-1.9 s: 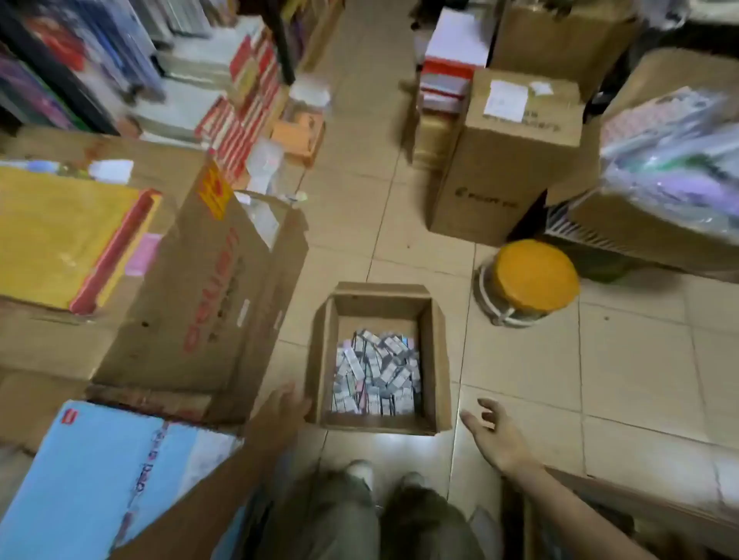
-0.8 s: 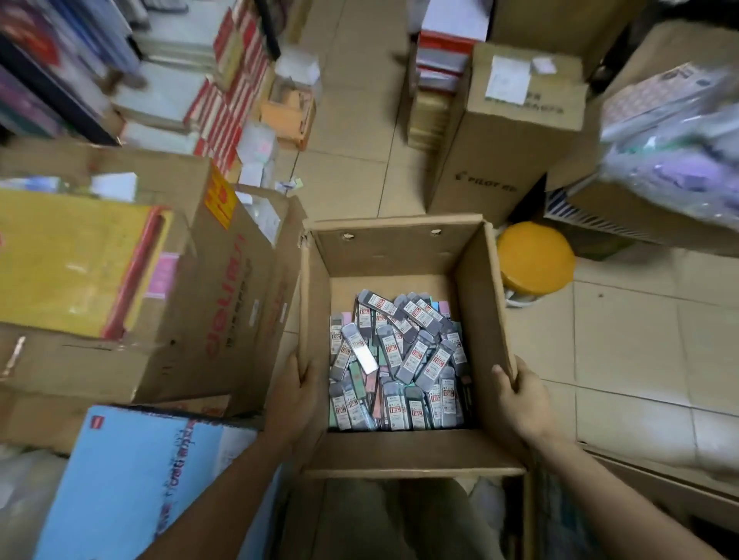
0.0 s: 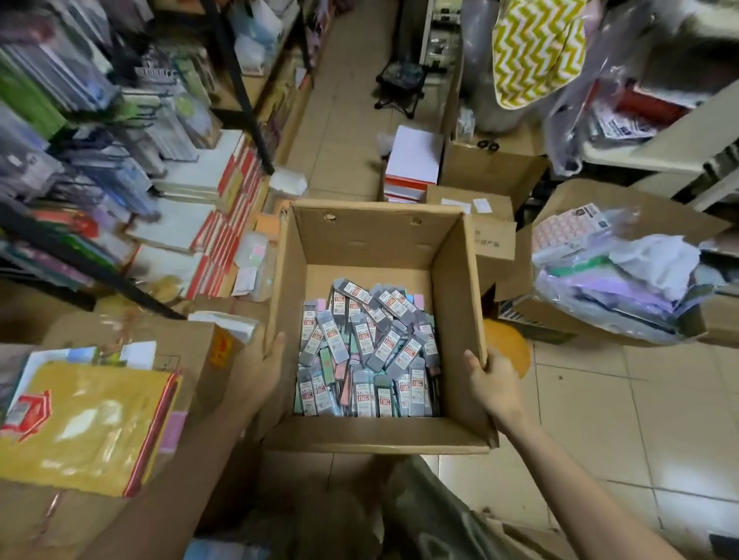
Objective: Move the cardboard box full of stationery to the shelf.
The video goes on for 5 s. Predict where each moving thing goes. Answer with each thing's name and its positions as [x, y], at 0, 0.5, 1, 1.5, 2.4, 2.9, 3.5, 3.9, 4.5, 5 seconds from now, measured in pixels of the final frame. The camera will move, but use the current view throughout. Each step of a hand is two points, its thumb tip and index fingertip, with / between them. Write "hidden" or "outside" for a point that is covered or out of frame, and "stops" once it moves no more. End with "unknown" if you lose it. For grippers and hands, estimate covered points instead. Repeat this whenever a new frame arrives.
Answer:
open cardboard box of stationery: [375, 327] [332, 175] [337, 73] [338, 8] outside outside outside outside outside [348, 54]
left hand: [283, 332]/[280, 326] [255, 176]/[253, 177] [277, 58]/[269, 62] outside outside outside outside outside outside/[358, 3] [369, 58]/[369, 67]
right hand: [468, 352]/[466, 358] [404, 185]/[410, 197] [395, 77]/[397, 87] [382, 6]/[390, 13] outside outside outside outside outside [332, 32]/[322, 38]

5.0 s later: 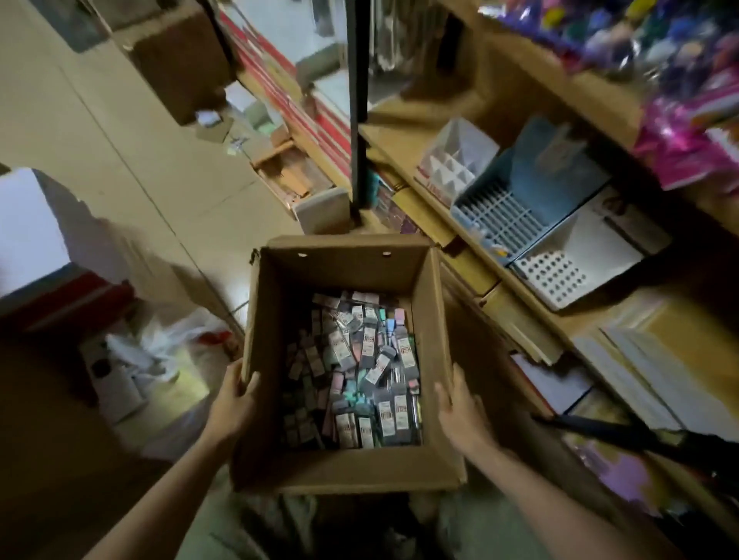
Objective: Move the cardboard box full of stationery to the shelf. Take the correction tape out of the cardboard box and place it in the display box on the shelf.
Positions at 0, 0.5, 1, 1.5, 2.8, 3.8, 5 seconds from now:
open cardboard box of stationery: [346, 364] [378, 365] [392, 387] [396, 305] stops
grey labelled stationery case: hidden [400, 359] [400, 359] [400, 359] [397, 381] [417, 275] [467, 130]
pair of grey labelled stationery cases: hidden hidden hidden hidden [376, 384] [401, 298] [391, 228]
left hand: [260, 372]/[255, 360] [322, 368]/[320, 362] [337, 383]/[335, 375] [373, 387]/[369, 376] [376, 373]/[376, 368] [409, 290]/[416, 279] [390, 220]/[386, 209]
right hand: [439, 379]/[456, 358] [434, 366]/[444, 351] [446, 387]/[452, 373] [432, 383]/[437, 367] [399, 373]/[397, 369] [427, 284]/[427, 279] [473, 126]/[476, 121]

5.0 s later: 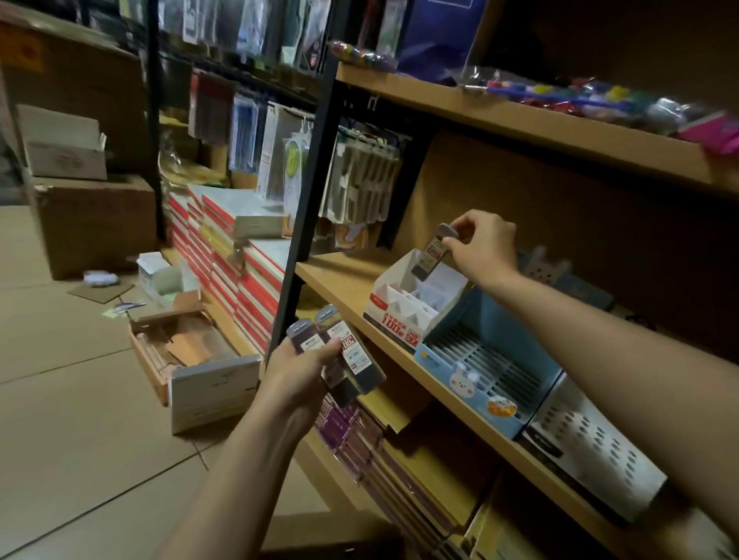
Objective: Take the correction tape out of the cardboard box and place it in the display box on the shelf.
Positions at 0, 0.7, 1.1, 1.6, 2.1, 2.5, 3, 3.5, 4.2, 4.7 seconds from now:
grey labelled stationery case: [433, 253] [411, 277] [412, 273] [412, 273] [412, 273] hidden hidden hidden hidden hidden
pair of grey labelled stationery cases: [338, 358] [355, 367] [359, 366] [379, 346] [371, 340] [386, 325] [426, 255] [415, 277] [415, 276] [426, 304]
left hand: [339, 340]/[333, 329] [357, 353]/[351, 337] [365, 350]/[359, 332] [359, 341]/[355, 320] [371, 335]/[370, 308] [381, 330]/[376, 309] [424, 288]/[387, 263] [416, 297]/[384, 268] [420, 292]/[383, 263] outside
right hand: [446, 236]/[449, 231] [421, 264]/[426, 254] [377, 330]/[374, 310] [421, 313]/[422, 302] [393, 322]/[385, 298] [394, 306]/[397, 290] [432, 236]/[441, 233] [418, 262]/[421, 256] [423, 258]/[424, 248] outside

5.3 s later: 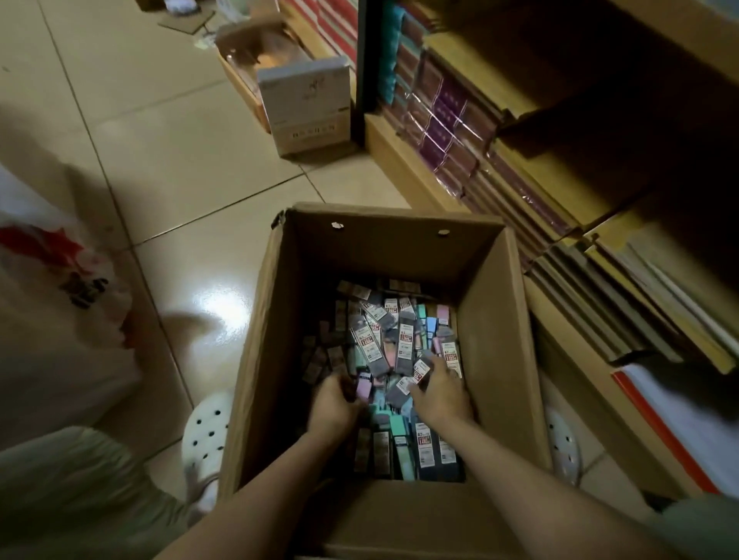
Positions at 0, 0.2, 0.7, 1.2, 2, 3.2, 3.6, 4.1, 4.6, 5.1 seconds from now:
pink slim stationery case: [363, 398] [365, 396] [363, 337] [372, 318] [376, 270] outside stops
grey labelled stationery case: [411, 380] [418, 375] [435, 338] [397, 335] [400, 282] outside outside outside stops
grey labelled stationery case: [405, 343] [405, 343] [405, 343] [412, 336] [424, 323] outside outside outside outside outside
left hand: [365, 401]/[358, 383] [371, 403]/[367, 391] [370, 328]/[363, 322] [399, 332]/[392, 315] [398, 276]/[397, 275] outside outside outside outside outside
right hand: [408, 383]/[425, 353] [412, 373]/[431, 350] [428, 347]/[442, 314] [402, 325]/[404, 304] [431, 298]/[438, 287] outside outside outside outside outside

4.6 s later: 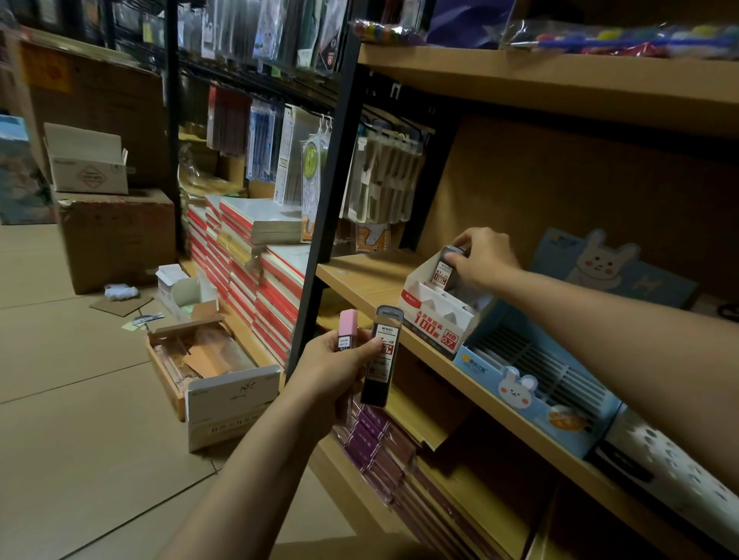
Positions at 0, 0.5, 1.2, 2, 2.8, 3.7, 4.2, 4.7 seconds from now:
pink slim stationery case: [345, 352] [347, 351] [368, 352] [386, 352] [480, 371] [595, 304] [534, 298] [521, 301]
grey labelled stationery case: [382, 356] [383, 356] [489, 261] [466, 279] stops
left hand: [381, 338]/[381, 336] [382, 335]/[381, 334] [393, 346]/[394, 325] [395, 353]/[391, 330] [494, 379]/[492, 354] [525, 415]/[514, 354] [514, 408]/[504, 354] [499, 421]/[501, 352]
right hand: [446, 252]/[452, 244] [446, 262]/[450, 256] [502, 231]/[501, 214] [475, 262]/[475, 248] [490, 341]/[485, 312] [608, 281]/[617, 265] [547, 280]/[548, 271] [532, 280]/[535, 277]

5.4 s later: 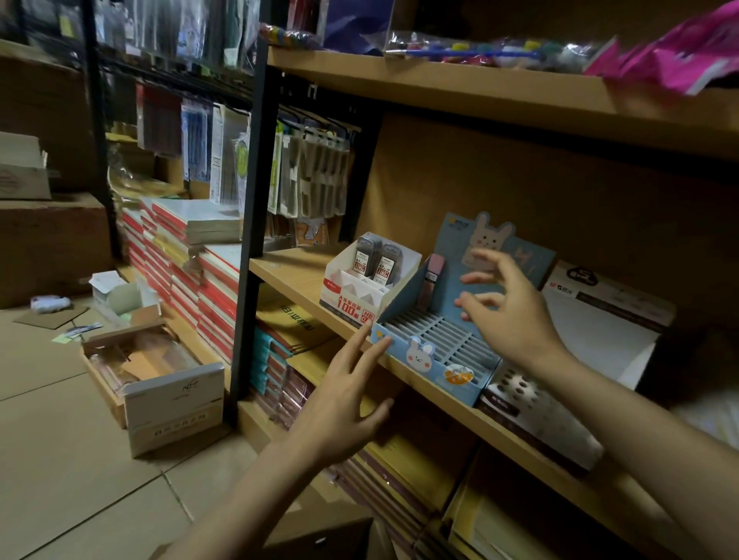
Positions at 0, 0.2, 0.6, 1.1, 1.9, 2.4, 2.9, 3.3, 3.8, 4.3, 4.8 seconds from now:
bunch of grey labelled stationery cases: hidden hidden hidden outside outside outside outside outside [343, 438] [365, 343] [347, 344]
pink slim stationery case: hidden hidden hidden hidden outside outside outside outside [443, 423] [492, 275] [453, 281]
left hand: [396, 402]/[394, 332] [368, 462]/[366, 428] outside outside outside outside outside outside [355, 439]/[355, 414] [373, 333]/[374, 321] [355, 333]/[353, 324]
right hand: [462, 290]/[471, 246] [422, 436]/[418, 418] outside outside outside outside outside outside [441, 405]/[460, 363] [498, 259]/[515, 243] [461, 269]/[467, 254]

